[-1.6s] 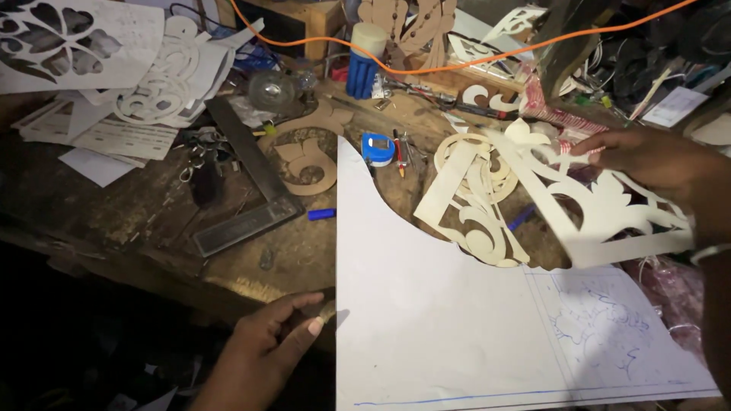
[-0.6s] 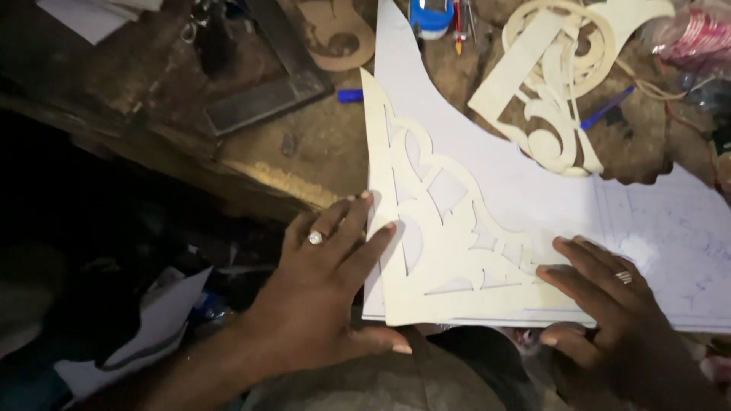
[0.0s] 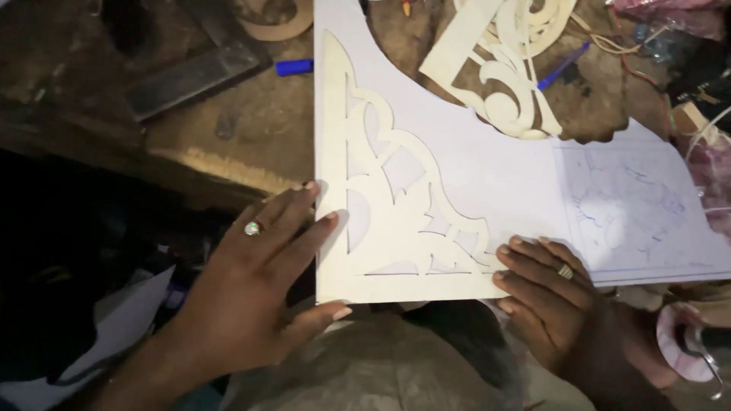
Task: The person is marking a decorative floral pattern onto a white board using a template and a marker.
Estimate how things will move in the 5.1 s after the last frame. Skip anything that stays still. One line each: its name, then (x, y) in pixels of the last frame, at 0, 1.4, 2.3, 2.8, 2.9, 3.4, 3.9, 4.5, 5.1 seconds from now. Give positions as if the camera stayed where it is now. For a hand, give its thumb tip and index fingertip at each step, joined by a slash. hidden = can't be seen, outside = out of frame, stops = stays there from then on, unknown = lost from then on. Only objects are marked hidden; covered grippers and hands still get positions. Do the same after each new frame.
left hand: (344, 315)/(334, 216) (349, 312)/(335, 222) (337, 311)/(313, 220) (343, 334)/(317, 234) (344, 336)/(320, 236) (340, 334)/(315, 238) (341, 322)/(309, 230) stops
right hand: (504, 302)/(502, 278) (521, 299)/(534, 271) (528, 302)/(534, 281) (525, 302)/(539, 291) (526, 304)/(539, 290) (526, 306)/(538, 292) (528, 303)/(533, 285) (527, 310)/(531, 290) (528, 307)/(531, 293)

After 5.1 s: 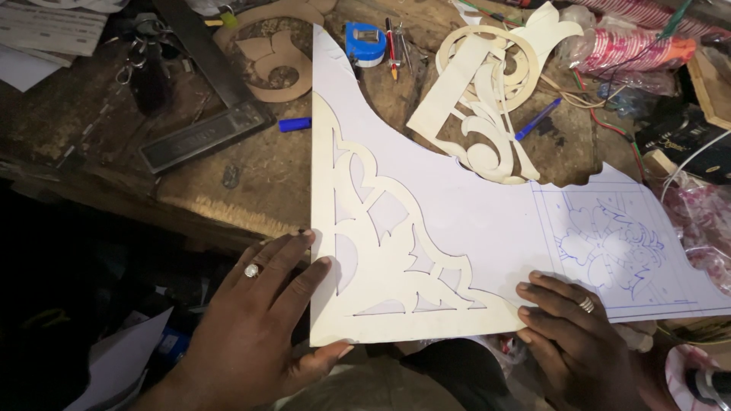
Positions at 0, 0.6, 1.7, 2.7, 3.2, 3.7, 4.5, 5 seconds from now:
left hand: (348, 350)/(317, 266) (348, 352)/(316, 264) (346, 353)/(321, 266) (337, 341)/(317, 261) (346, 333)/(321, 255) (347, 340)/(323, 260) (343, 349)/(315, 261) (307, 346)/(334, 301)
right hand: (523, 334)/(524, 320) (522, 334)/(525, 320) (520, 334)/(526, 321) (521, 331)/(529, 316) (523, 332)/(528, 314) (521, 327)/(524, 312) (512, 327)/(525, 314) (571, 311)/(578, 295)

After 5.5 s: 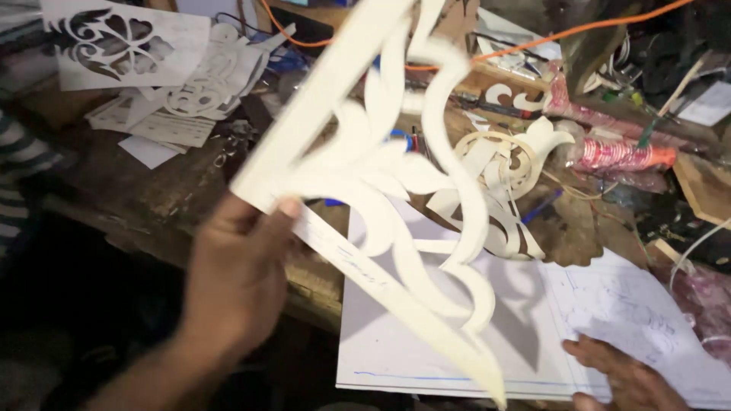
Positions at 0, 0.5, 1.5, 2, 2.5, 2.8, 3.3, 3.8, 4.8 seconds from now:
cream floral corner template: (371, 160) (370, 257) (372, 252) (373, 259) (397, 279) (435, 241) (457, 247) (472, 163) (442, 280)
left hand: (290, 203)/(304, 192) (337, 278)/(326, 258) (319, 265)/(316, 237) (308, 250)/(311, 223) (369, 176)/(351, 173) (462, 168)/(406, 170) (487, 167)/(432, 173) (404, 81)/(394, 98) (466, 210)/(469, 213)
right hand: (582, 391)/(592, 343) outside/(510, 388) (504, 401)/(513, 402) (489, 403)/(496, 398) (497, 405)/(500, 392) (513, 401)/(520, 382) (532, 387)/(538, 358) outside/(564, 384) (546, 375)/(553, 340)

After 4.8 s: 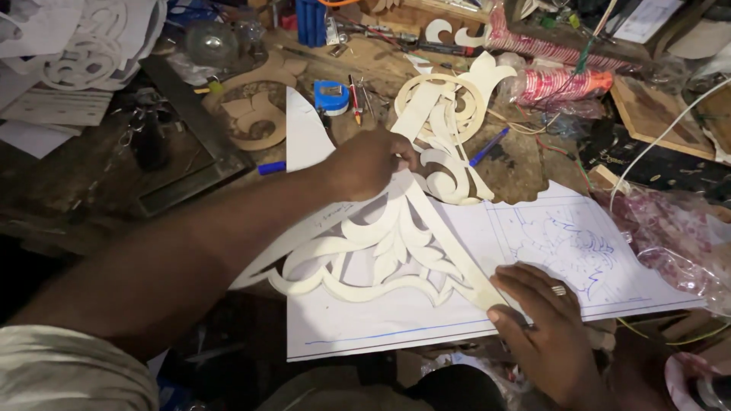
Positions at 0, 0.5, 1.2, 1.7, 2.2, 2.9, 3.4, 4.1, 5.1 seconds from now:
cream floral corner template: (391, 240) (420, 256) (430, 258) (433, 287) (442, 283) (411, 289) (415, 280) (407, 288) (411, 290)
left hand: (408, 166)/(411, 169) (444, 196)/(455, 192) (380, 298)/(398, 244) (385, 355)/(409, 273) (397, 283)/(404, 225) (381, 253)/(400, 222) (315, 380)/(323, 322) (316, 379)/(319, 354) (309, 375)/(311, 349)
right hand: (494, 314)/(499, 281) (494, 380)/(496, 339) (507, 394)/(498, 349) (506, 386)/(507, 377) (429, 410)/(426, 393) (457, 363)/(464, 319) (478, 349)/(477, 308) (484, 339)/(473, 305) (482, 350)/(476, 319)

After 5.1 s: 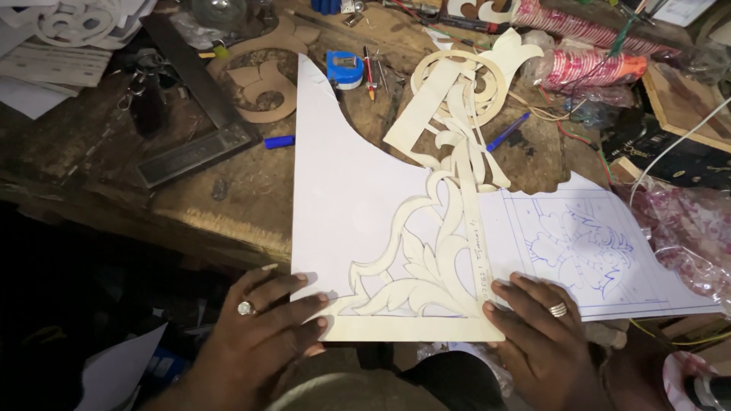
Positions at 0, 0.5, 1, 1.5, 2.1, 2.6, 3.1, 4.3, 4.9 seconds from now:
cream floral corner template: (427, 274) (416, 284) (382, 247) (376, 251) (368, 253) (372, 253) (369, 246) (367, 242) (372, 241)
white board with curved edge and blue sketch: (489, 243) (489, 243) (489, 243) (489, 243) (489, 243) (489, 243) (465, 230) (469, 228) (468, 234)
left hand: (319, 353)/(323, 327) (316, 337)/(303, 268) (334, 356)/(317, 285) (332, 349)/(322, 297) (329, 334)/(310, 294) (328, 338)/(303, 296) (315, 322)/(300, 285) (320, 318)/(299, 284) (322, 322)/(296, 281)
right hand: (494, 338)/(491, 307) (458, 363)/(464, 359) (352, 363)/(370, 314) (528, 318)/(536, 283) (517, 317)/(514, 294) (518, 321)/(520, 305) (535, 331)/(542, 302) (533, 321)/(537, 309) (540, 323)/(546, 308)

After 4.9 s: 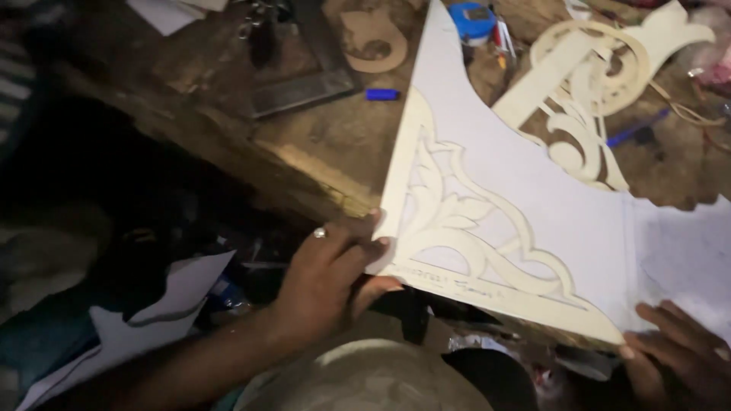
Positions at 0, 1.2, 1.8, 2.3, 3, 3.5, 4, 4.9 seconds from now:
left hand: (397, 290)/(380, 243) (391, 303)/(382, 255) (393, 300)/(380, 254) (394, 306)/(377, 255) (396, 308)/(379, 258) (393, 303)/(379, 256) (379, 297)/(370, 254) (379, 302)/(360, 260)
right hand: (623, 350)/(638, 337) (624, 357)/(641, 349) (619, 358)/(636, 347) (622, 358)/(634, 349) (626, 362)/(637, 353) (630, 357)/(639, 346) (627, 353)/(639, 344) (628, 354)/(646, 351)

